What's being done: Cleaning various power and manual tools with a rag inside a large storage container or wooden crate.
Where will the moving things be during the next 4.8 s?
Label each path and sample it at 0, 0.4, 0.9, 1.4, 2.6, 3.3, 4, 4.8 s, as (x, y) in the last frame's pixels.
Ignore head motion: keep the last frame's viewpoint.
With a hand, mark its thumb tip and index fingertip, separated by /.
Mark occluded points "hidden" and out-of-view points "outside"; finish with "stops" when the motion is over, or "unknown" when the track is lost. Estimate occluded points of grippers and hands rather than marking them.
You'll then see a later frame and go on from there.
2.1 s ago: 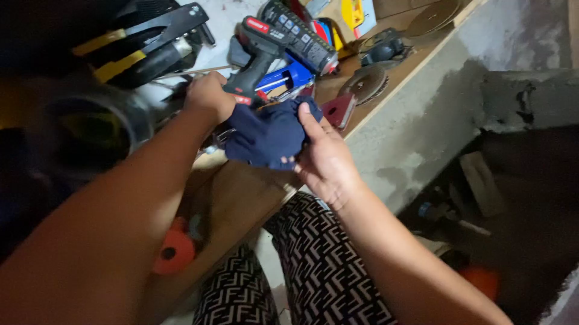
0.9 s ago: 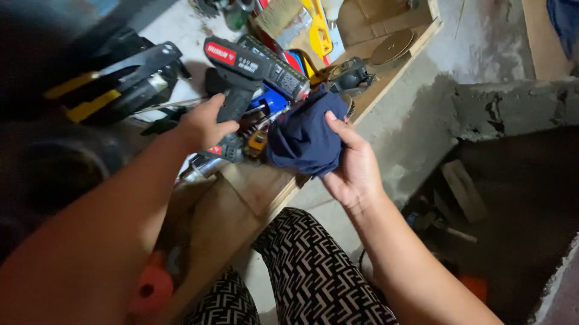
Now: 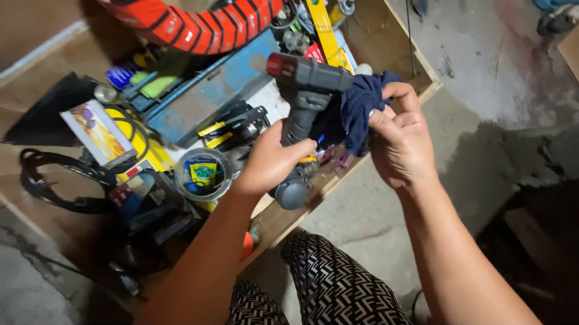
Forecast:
black and red cordless drill: (299, 125) (279, 154) (288, 209) outside outside (110, 324) hidden (173, 166)
navy blue rag: (357, 110) (391, 80) (292, 58) (246, 86) (254, 127) (272, 116) (265, 115) (293, 81)
left hand: (311, 145)/(307, 137) (295, 157)/(287, 140) (288, 169)/(276, 157) (258, 186)/(248, 160) (197, 155)/(193, 117) (256, 183)/(250, 160) (232, 192)/(229, 150) (192, 74)/(225, 74)
right hand: (370, 114)/(387, 90) (432, 63)/(459, 10) (266, 116)/(289, 58) (259, 42)/(298, 106) (281, 68)/(245, 70) outside/(223, 26) outside/(196, 24) (349, 19)/outside

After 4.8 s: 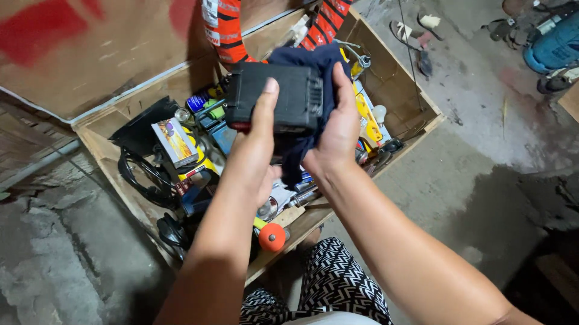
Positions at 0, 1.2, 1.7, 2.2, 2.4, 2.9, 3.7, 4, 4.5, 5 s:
black and red cordless drill: (276, 104) (278, 153) (283, 151) (287, 128) (286, 128) (272, 131) (269, 158) (271, 158) (274, 163) (273, 164)
navy blue rag: (317, 95) (266, 95) (296, 97) (298, 104) (299, 107) (302, 115) (292, 86) (291, 87) (287, 95) (276, 93)
left hand: (274, 90)/(282, 100) (286, 144)/(279, 116) (291, 140)/(281, 110) (316, 167)/(305, 122) (313, 165)/(303, 121) (302, 139)/(298, 136) (285, 181)/(280, 152) (288, 181)/(281, 149) (288, 187)/(273, 155) (289, 186)/(277, 154)
right hand: (340, 67)/(307, 61) (297, 111)/(277, 103) (311, 108)/(299, 108) (303, 88)/(282, 115) (293, 91)/(285, 113) (285, 112)/(279, 127) (301, 90)/(303, 73) (304, 87)/(289, 89) (306, 96)/(298, 106) (286, 95)/(268, 80)

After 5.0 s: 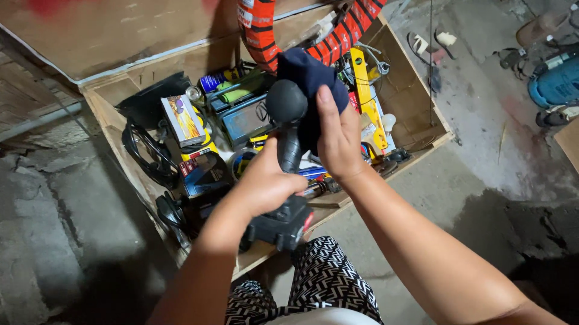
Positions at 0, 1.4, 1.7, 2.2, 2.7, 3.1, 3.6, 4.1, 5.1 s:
black and red cordless drill: (288, 158) (244, 163) (264, 159) (275, 156) (279, 152) (291, 146) (295, 132) (227, 119) (262, 170)
navy blue rag: (312, 86) (307, 112) (304, 116) (312, 85) (301, 108) (299, 109) (319, 172) (291, 155) (322, 176)
left hand: (302, 182)/(293, 149) (280, 157)/(282, 147) (280, 164)/(270, 143) (280, 169)/(278, 148) (275, 170)/(276, 150) (286, 167)/(283, 145) (299, 147)/(285, 134) (265, 128)/(261, 129) (265, 156)/(268, 157)
right hand: (324, 90)/(305, 72) (312, 137)/(297, 127) (298, 106)/(317, 101) (296, 86)/(295, 100) (326, 83)/(310, 93) (327, 68)/(316, 80) (334, 90)/(311, 95) (287, 155)/(281, 136) (320, 156)/(310, 164)

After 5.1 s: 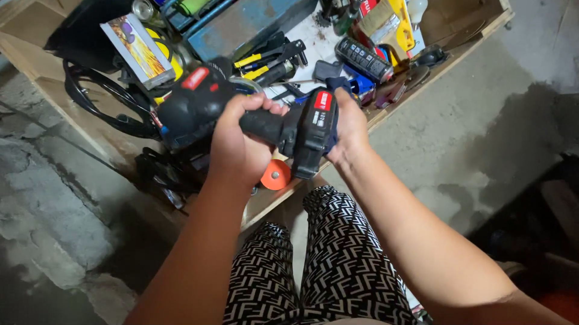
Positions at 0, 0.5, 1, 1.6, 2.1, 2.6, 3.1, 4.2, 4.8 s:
black and red cordless drill: (253, 119) (216, 138) (188, 137) (180, 116) (128, 111) (99, 112) (106, 117) (105, 99) (102, 104)
navy blue rag: (335, 113) (328, 130) (295, 141) (226, 133) (187, 134) (212, 111) (220, 114) (198, 114) (200, 109)
left hand: (255, 98)/(259, 98) (241, 140)/(239, 141) (208, 123)/(212, 127) (205, 98)/(208, 101) (162, 100)/(169, 104) (97, 81)/(98, 89) (96, 88)/(92, 101) (126, 91)/(118, 110) (111, 90)/(106, 106)
right hand: (331, 84)/(317, 97) (331, 105)/(317, 113) (282, 132)/(284, 135) (203, 175)/(208, 133) (190, 176)/(185, 139) (193, 126)/(203, 114) (202, 122)/(205, 112) (180, 108)/(185, 110) (185, 97)/(190, 105)

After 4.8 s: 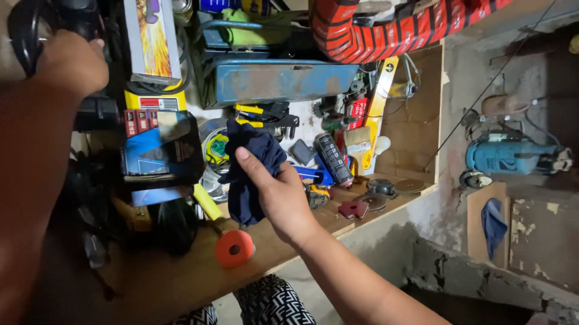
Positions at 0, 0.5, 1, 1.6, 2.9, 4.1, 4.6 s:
black and red cordless drill: (83, 59) (108, 63) (105, 61) (119, 96) (114, 80) stops
navy blue rag: (250, 170) (232, 176) (229, 184) (239, 181) (265, 193) (331, 197) (326, 178)
left hand: (100, 44)/(75, 53) (118, 71)/(83, 35) (105, 115)/(130, 85) (131, 137)/(138, 132) (252, 170)/(258, 172) (290, 163)/(294, 159) (292, 159)/(292, 155)
right hand: (244, 152)/(237, 156) (220, 165)/(215, 167) (215, 173)/(211, 176) (233, 164)/(224, 159) (254, 217)/(248, 200) (335, 193)/(327, 192) (329, 175)/(323, 174)

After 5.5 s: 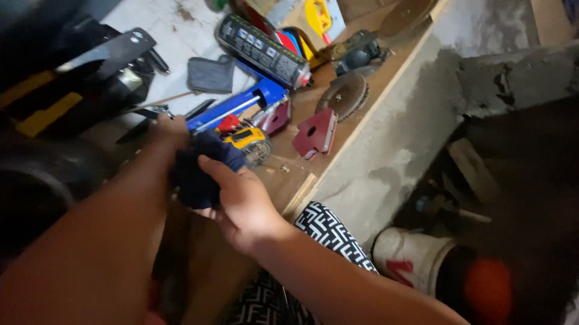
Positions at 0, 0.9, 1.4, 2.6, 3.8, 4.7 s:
navy blue rag: (206, 167) (238, 153) (302, 143) (363, 110) (299, 303) (514, 64)
blue caulking gun: (233, 107) (231, 96) (211, 71) (366, 65) hidden hidden
left hand: (184, 129)/(181, 122) (198, 103)/(167, 119) (151, 120)/(147, 164) (129, 272)/(231, 245) unknown
right hand: (207, 158)/(196, 155) (242, 147)/(229, 145) (305, 140)/(288, 122) (354, 193)/(365, 121) outside unknown

